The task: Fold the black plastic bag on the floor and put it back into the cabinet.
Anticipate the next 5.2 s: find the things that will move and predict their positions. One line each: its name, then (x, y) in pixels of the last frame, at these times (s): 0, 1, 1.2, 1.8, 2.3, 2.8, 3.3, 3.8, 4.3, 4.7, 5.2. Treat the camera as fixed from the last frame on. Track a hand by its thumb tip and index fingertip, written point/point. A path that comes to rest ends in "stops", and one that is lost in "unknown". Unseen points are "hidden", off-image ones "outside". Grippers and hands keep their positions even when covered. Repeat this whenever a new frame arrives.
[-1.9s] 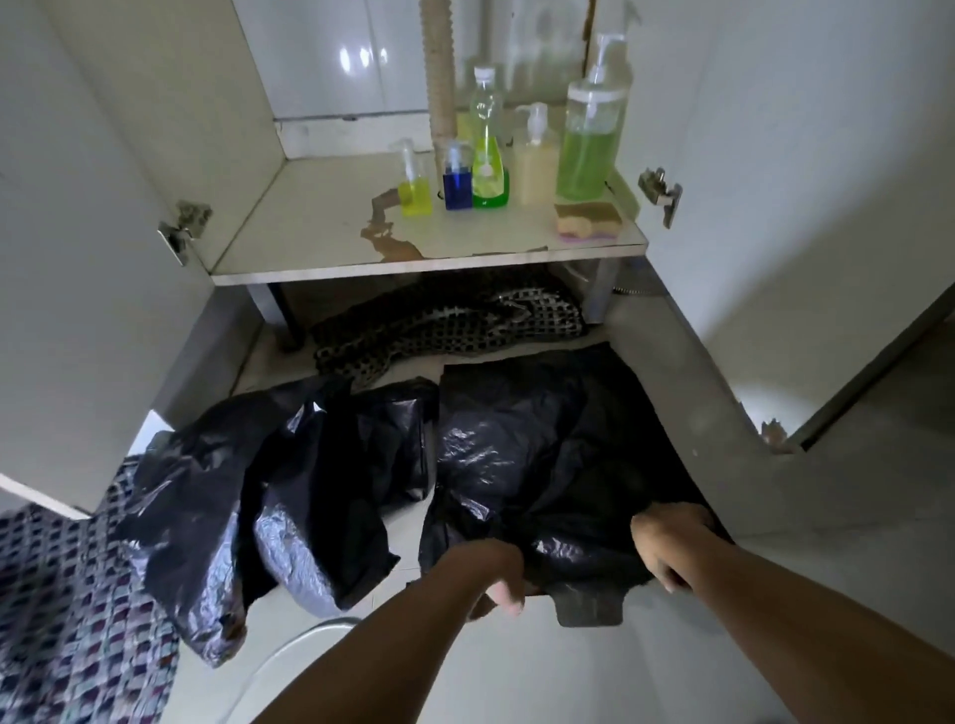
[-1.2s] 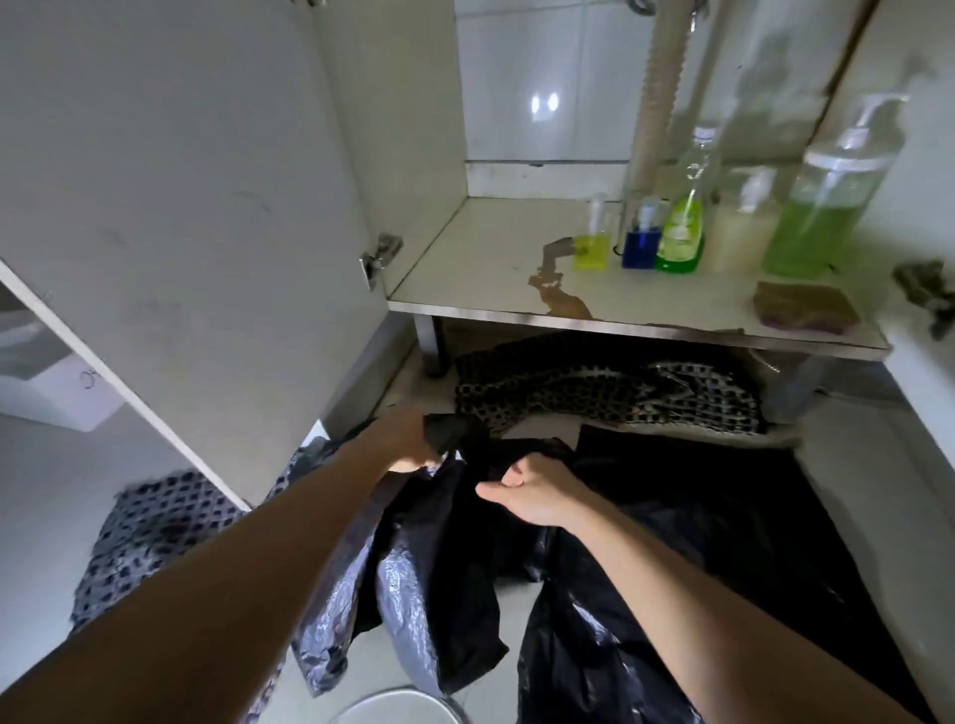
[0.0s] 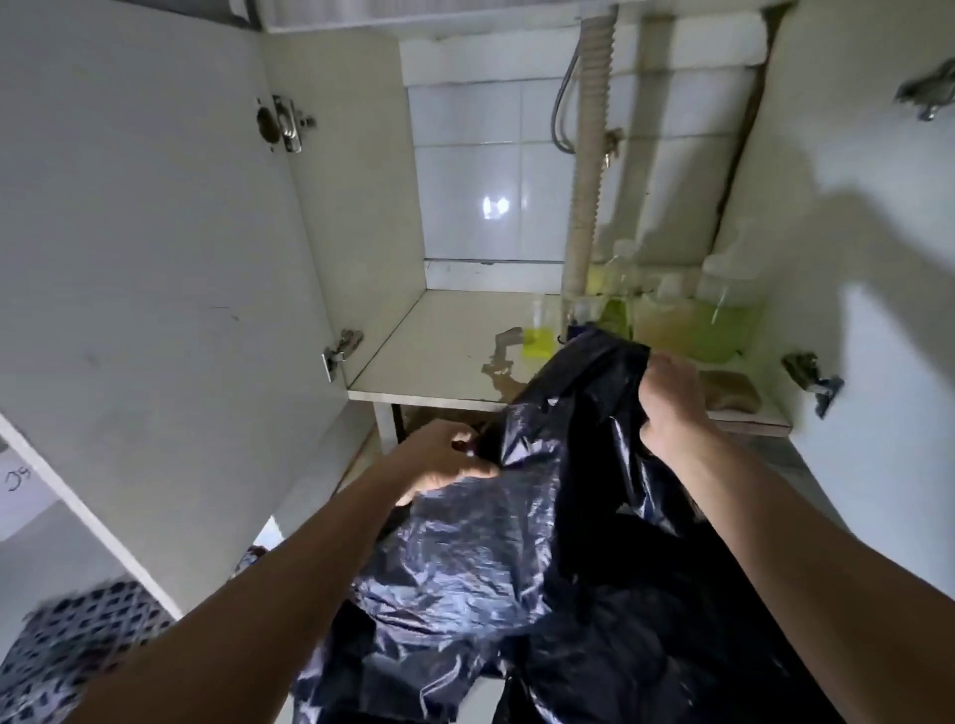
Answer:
black plastic bag: (530, 522) (633, 501) (677, 516) (683, 544) (667, 549) (648, 539) (687, 518) (715, 462) (660, 656) (654, 722) (657, 717)
left hand: (498, 467)/(484, 453) (637, 411)/(670, 352) (608, 455)/(630, 329) (589, 460)/(576, 437) (565, 450)/(566, 424) (544, 426)/(551, 390) (566, 427)/(578, 350) (557, 387)/(575, 372) (580, 709)/(586, 682) outside (583, 588)/(560, 598)
right hand: (641, 358)/(622, 362) (642, 438)/(650, 434) (657, 434)/(655, 420) (710, 500)/(694, 466) (705, 592)/(677, 491) (681, 558)/(682, 508) (728, 417)/(748, 427) (856, 400)/(837, 393) outside outside (753, 647)/(751, 626)

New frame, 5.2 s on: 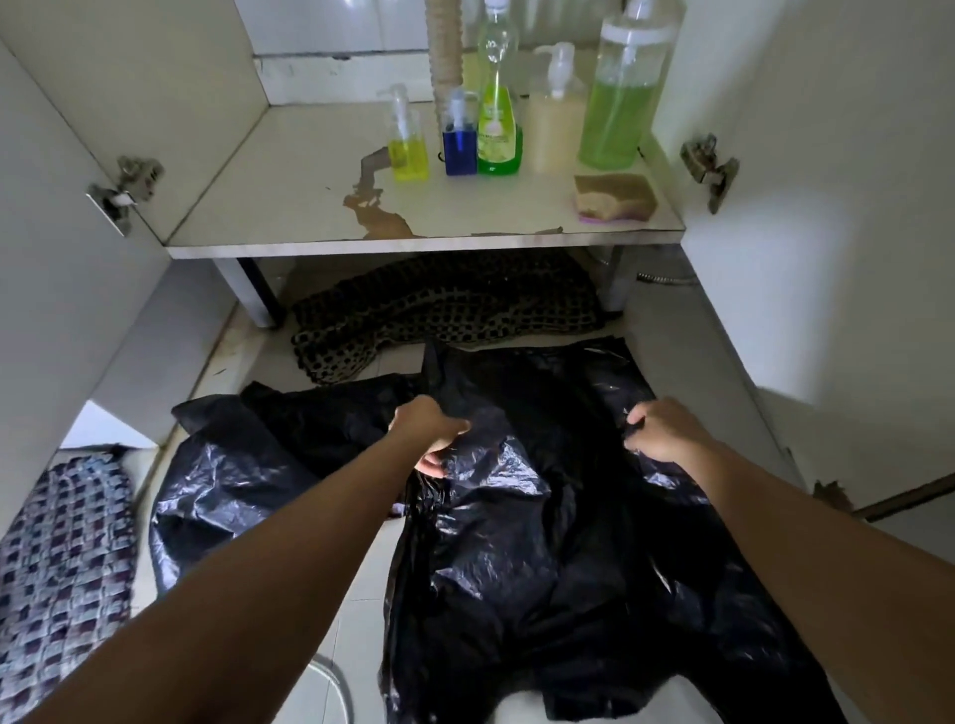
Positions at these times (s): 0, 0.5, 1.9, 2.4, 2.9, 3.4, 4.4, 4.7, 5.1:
black plastic bag: (239, 478) (239, 478) outside (307, 309) (439, 644) (497, 620) outside (511, 681) (468, 481)
left hand: (471, 423)/(448, 436) (461, 428)/(444, 431) (45, 132)/(13, 45) (151, 263)/(201, 247) (291, 246)/(460, 123) (226, 407)/(341, 313) (328, 483)/(324, 388) (273, 460)/(286, 400) (352, 300)/(332, 268)
right hand: (630, 444)/(631, 426) (648, 453)/(665, 444) (197, 75)/(238, 136) (509, 103)/(570, 171) (472, 314)/(438, 253) (481, 180)/(492, 187) (350, 286)/(282, 140) (520, 351)/(560, 281) (621, 240)/(641, 232)

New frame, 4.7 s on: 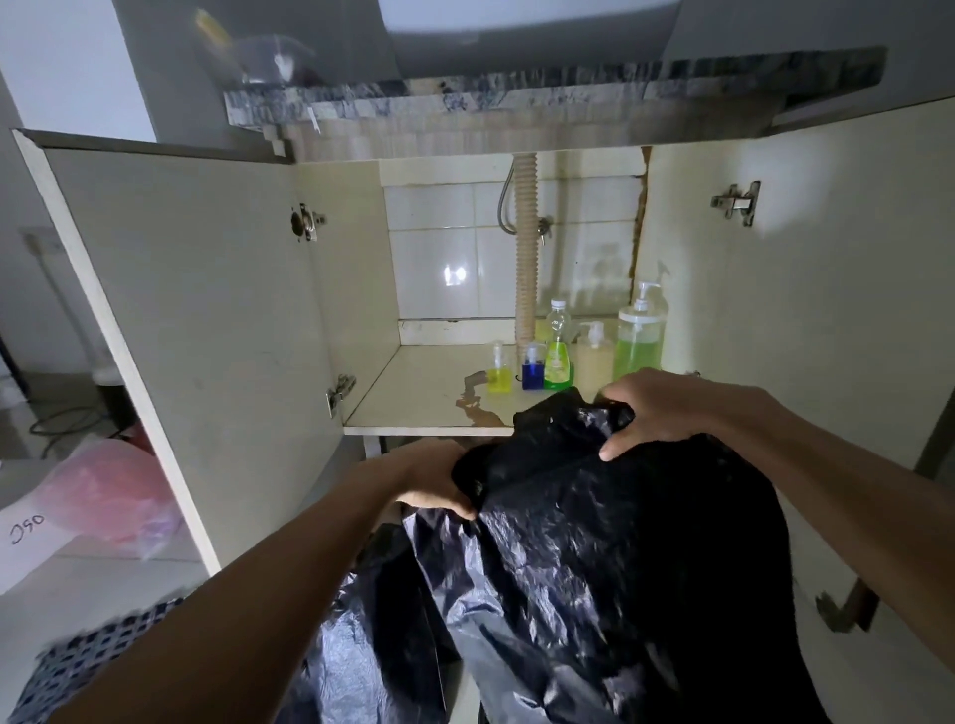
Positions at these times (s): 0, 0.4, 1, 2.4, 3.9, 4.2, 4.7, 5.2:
black plastic bag: (612, 567) (575, 532) (571, 445) hidden hidden hidden hidden hidden
black plastic bag: (366, 649) (366, 649) (366, 649) (372, 620) (597, 440) (604, 415) (619, 445) (620, 463)
left hand: (473, 517)/(473, 492) (504, 446)/(491, 432) (500, 419)/(499, 405) (382, 584)/(363, 565) (532, 451)/(541, 433) (560, 432)/(541, 395) (573, 420)/(570, 416) (592, 409)/(590, 404)
right hand: (599, 457)/(613, 430) (640, 421)/(650, 418) (660, 396)/(673, 396) (403, 602)/(429, 590) (622, 394)/(622, 386) (635, 358)/(613, 366) (642, 385)/(635, 398) (601, 432)/(572, 388)

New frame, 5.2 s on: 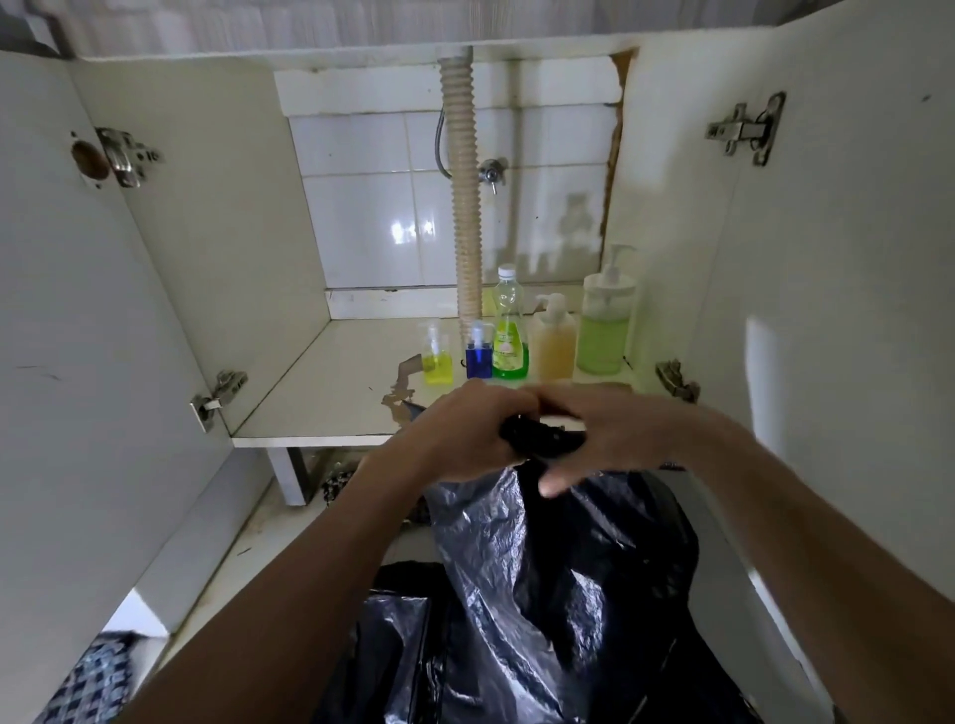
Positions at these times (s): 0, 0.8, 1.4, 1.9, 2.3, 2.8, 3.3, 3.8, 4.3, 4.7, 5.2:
black plastic bag: (560, 567) (555, 476) (551, 662) (569, 719) hidden hidden hidden hidden hidden hidden hidden
black plastic bag: (385, 649) (385, 649) (385, 649) (385, 649) (313, 649) (280, 624) (204, 607) (302, 572) (417, 568) outside outside
left hand: (530, 443)/(528, 438) (486, 413)/(512, 391) outside outside (296, 628)/(273, 599) (276, 606)/(258, 624) (274, 480)/(271, 442) (278, 419)/(253, 380) (301, 510)/(315, 472) (474, 617)/outside (347, 468)/(311, 352)
right hand: (539, 492)/(502, 412) (653, 389)/(643, 386) outside/(677, 705) outside (386, 666)/(403, 652) (357, 674)/(396, 661) (351, 521)/(355, 524) (488, 386)/(511, 405) (534, 227)/(505, 225) (568, 181)/(524, 182) (612, 420)/(641, 346)

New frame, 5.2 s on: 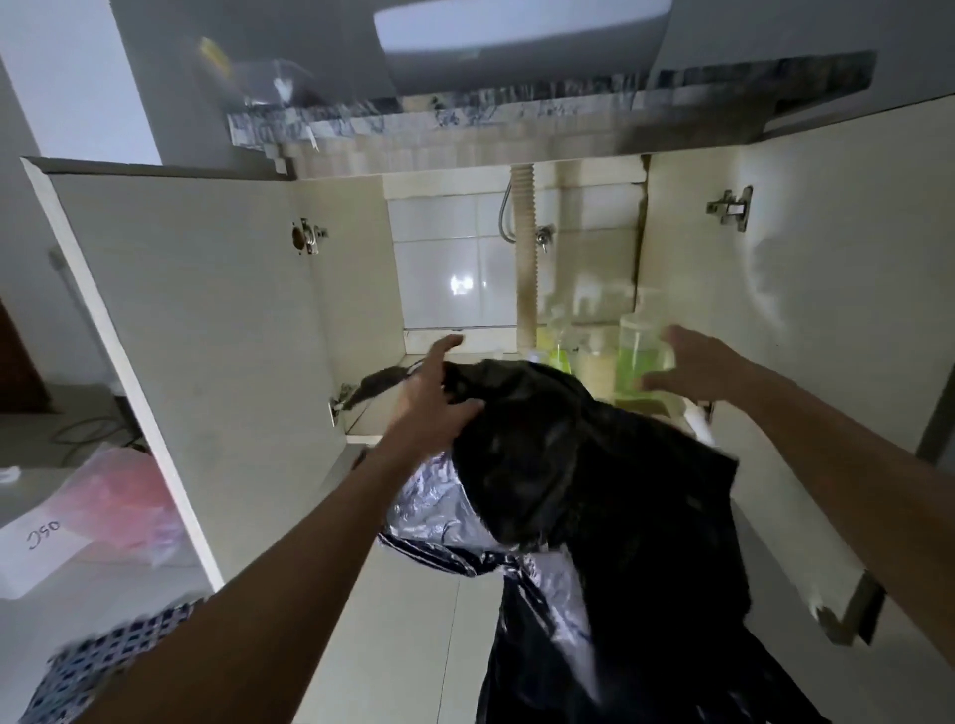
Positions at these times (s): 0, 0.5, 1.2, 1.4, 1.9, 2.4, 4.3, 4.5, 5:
stack of black plastic bags: (657, 679) (657, 679) (657, 679) (657, 679) (657, 679) hidden (587, 593) (593, 590) (596, 601)
black plastic bag: (575, 493) (523, 553) (537, 546) (541, 527) (585, 442) (624, 624) hidden hidden hidden
left hand: (484, 405)/(465, 341) (521, 481)/(514, 372) (478, 442)/(503, 448) (467, 487)/(476, 464) (504, 405)/(514, 379) (557, 672)/(568, 655) (447, 524)/(463, 521) (455, 530)/(466, 542) (503, 581)/(488, 594)
right hand: (639, 389)/(658, 347) (559, 451)/(546, 451) (573, 495)/(536, 434) (624, 473)/(621, 444) (659, 374)/(665, 373) (711, 665)/(714, 651) (708, 555)/(701, 555) (713, 544)/(693, 557) (684, 623)/(728, 643)

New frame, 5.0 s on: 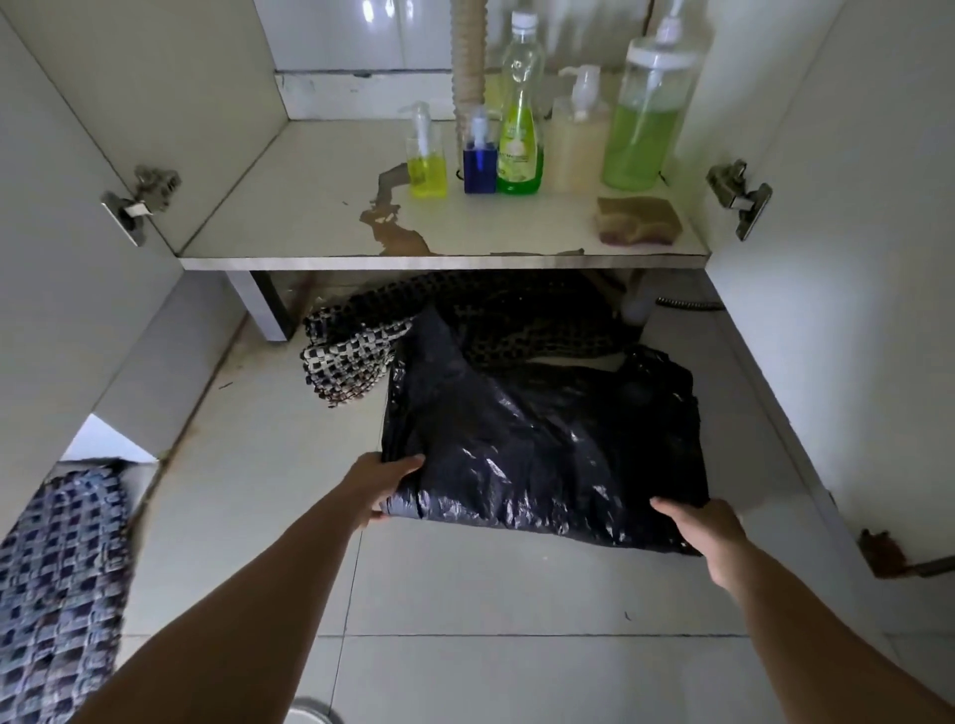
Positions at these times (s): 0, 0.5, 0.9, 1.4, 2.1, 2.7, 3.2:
stack of black plastic bags: (545, 448) (549, 534) (521, 511) (447, 519) (440, 510) (276, 252) (269, 133)
left hand: (429, 459)/(412, 469) (426, 522)/(396, 474) (547, 567)/(552, 533) (333, 515)/(329, 540) (413, 563)/(405, 563) (187, 259)/(226, 272) (237, 161)/(219, 144)
right hand: (651, 497)/(695, 509) (687, 592)/(717, 600) (615, 500)/(630, 491) (372, 638)/(385, 599) (494, 542)/(496, 535) (323, 232)/(337, 236) (340, 171)/(333, 157)

